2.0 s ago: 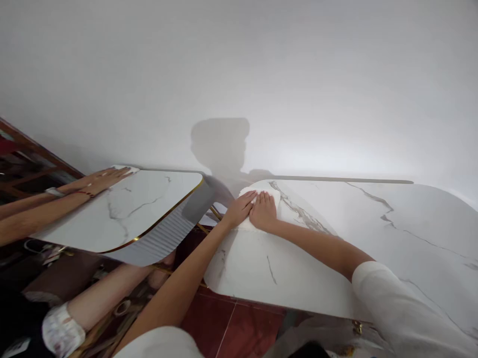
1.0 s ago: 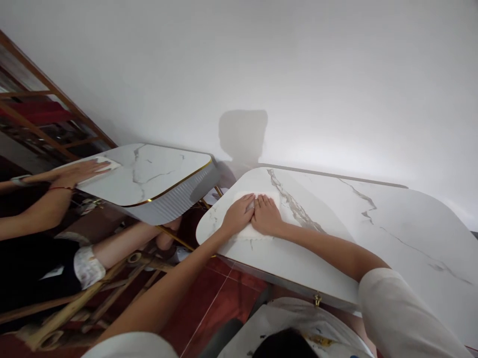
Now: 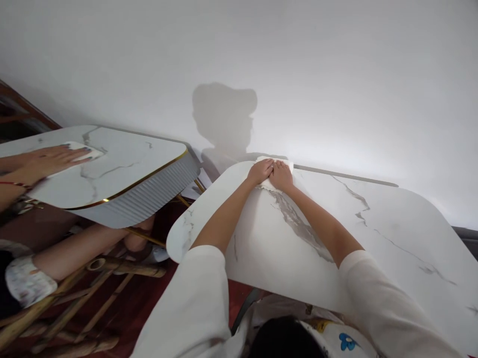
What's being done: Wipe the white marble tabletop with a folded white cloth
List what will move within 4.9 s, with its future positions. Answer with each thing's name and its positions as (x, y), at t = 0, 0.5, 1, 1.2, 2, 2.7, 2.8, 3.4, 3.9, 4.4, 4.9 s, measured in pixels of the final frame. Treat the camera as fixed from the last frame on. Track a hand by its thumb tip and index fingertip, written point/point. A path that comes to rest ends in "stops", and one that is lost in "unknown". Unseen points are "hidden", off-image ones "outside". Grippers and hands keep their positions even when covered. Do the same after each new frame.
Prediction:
folded white cloth: (273, 173) (266, 201) (231, 240) (258, 238) (283, 173) (294, 195) (288, 202) (271, 269) (300, 216) (294, 181) (314, 179)
left hand: (272, 166)/(275, 161) (262, 193)/(268, 184) (228, 229)/(238, 212) (255, 227)/(262, 211) (283, 167)/(287, 166) (294, 188)/(299, 180) (288, 194)/(293, 186) (272, 254)/(277, 232) (300, 207)/(303, 196) (295, 174)/(299, 171) (315, 174)/(318, 171)
right hand: (272, 170)/(274, 162) (261, 199)/(268, 185) (228, 241)/(236, 217) (256, 239)/(259, 216) (284, 171)/(284, 163) (296, 193)/(298, 182) (289, 201)/(292, 187) (275, 265)/(275, 237) (303, 212)/(299, 197) (297, 177)/(296, 168) (317, 177)/(316, 169)

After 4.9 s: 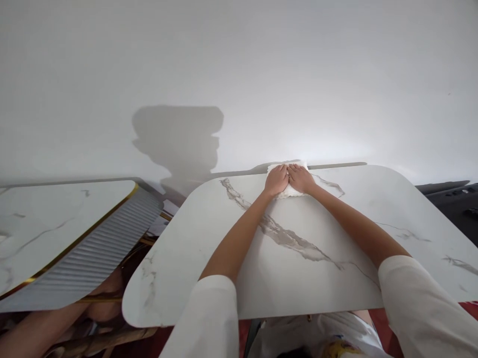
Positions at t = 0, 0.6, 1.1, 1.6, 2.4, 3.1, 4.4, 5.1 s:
folded white cloth: (288, 178) (288, 221) (316, 288) (304, 206) (306, 178) (309, 227) (312, 179) (335, 201)
left hand: (286, 173)/(289, 168) (286, 213)/(287, 198) (311, 269)/(307, 238) (299, 191)/(306, 189) (305, 169)/(307, 167) (306, 217)/(310, 200) (311, 172)/(315, 169) (335, 194)/(338, 184)
right hand: (289, 175)/(287, 167) (290, 216)/(286, 201) (323, 277)/(305, 251) (307, 202)/(300, 189) (308, 173)/(304, 165) (312, 222)/(308, 204) (316, 175)/(313, 166) (339, 196)/(337, 184)

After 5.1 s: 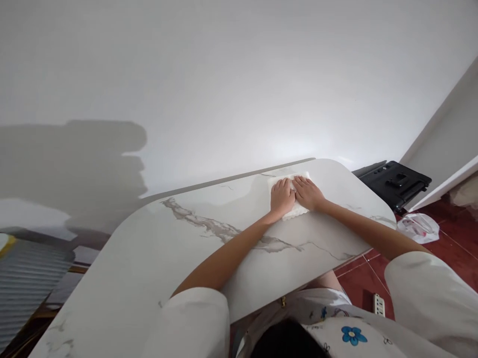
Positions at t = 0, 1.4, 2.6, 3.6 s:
folded white cloth: (292, 196) (296, 188) (317, 193) (327, 187)
left hand: (290, 189)/(292, 180) (292, 180)/(296, 174) (316, 186)/(318, 177) (326, 182)/(324, 171)
right hand: (295, 191)/(292, 181) (297, 182)/(293, 173) (320, 190)/(316, 179) (328, 181)/(322, 172)

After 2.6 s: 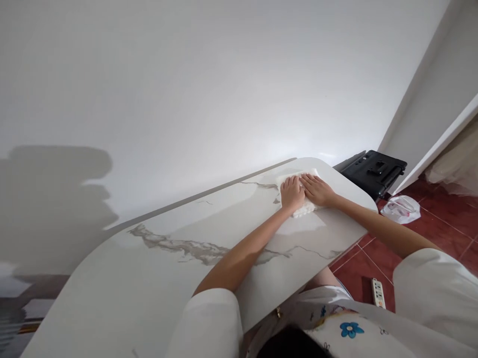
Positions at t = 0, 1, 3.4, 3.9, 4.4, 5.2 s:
folded white cloth: (301, 193) (310, 185) (353, 209) (352, 209) (319, 193) outside
left hand: (299, 186)/(300, 177) (308, 180)/(305, 170) unknown
right hand: (303, 189)/(298, 179) (310, 179)/(303, 171) (357, 205)/(346, 192) (357, 205)/(347, 191) (345, 210)/(334, 197) outside

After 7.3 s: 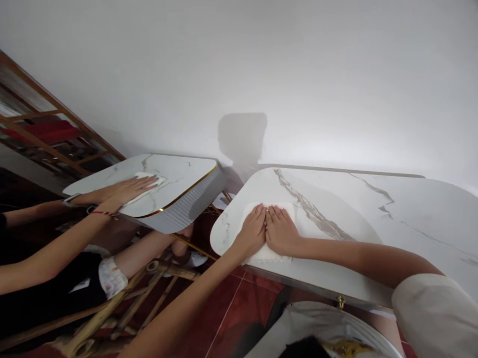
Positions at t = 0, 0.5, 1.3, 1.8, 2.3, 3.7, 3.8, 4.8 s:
folded white cloth: (267, 231) (281, 189) (301, 185) (283, 220) (292, 244) (315, 177) (317, 178) (302, 249)
left hand: (263, 224)/(268, 207) (279, 182)/(283, 176) (299, 179)/(304, 173) (279, 213)/(287, 198) (288, 234)/(292, 215) (315, 172)/(316, 167) (316, 173)/(318, 167) (298, 242)/(304, 218)
right hand: (266, 228)/(265, 210) (281, 184)/(280, 176) (300, 181)/(302, 172) (281, 217)/(284, 201) (293, 241)/(290, 220) (317, 173)/(313, 166) (319, 173)/(316, 167) (304, 249)/(300, 225)

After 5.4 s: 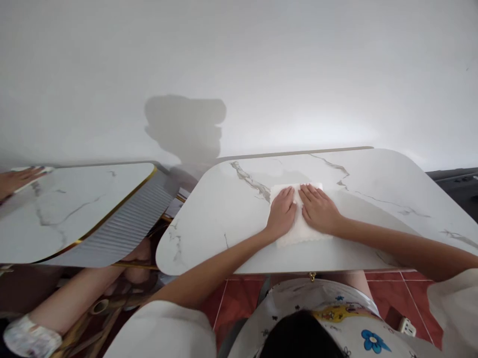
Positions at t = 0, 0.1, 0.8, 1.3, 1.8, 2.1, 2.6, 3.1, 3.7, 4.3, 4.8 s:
folded white cloth: (298, 213) (297, 201) (293, 159) (306, 167) (300, 214) (316, 249) (324, 194) (310, 160) (332, 172) (337, 241) (358, 211)
left hand: (292, 202)/(296, 188) (291, 191)/(295, 180) (290, 153)/(293, 154) (303, 162)/(306, 155) (297, 209)/(300, 193) (311, 240)/(308, 213) (320, 187)/(324, 174) (309, 155)/(312, 153) (331, 165)/(333, 158) (336, 240)/(337, 209) (363, 205)/(358, 187)
right hand: (302, 207)/(296, 191) (301, 194)/(296, 181) (295, 153)/(293, 153) (308, 162)/(307, 154) (302, 211)/(301, 193) (319, 240)/(311, 218) (328, 188)/(324, 176) (313, 155)/(309, 150) (335, 167)/(333, 158) (344, 233)/(331, 212) (362, 204)/(352, 189)

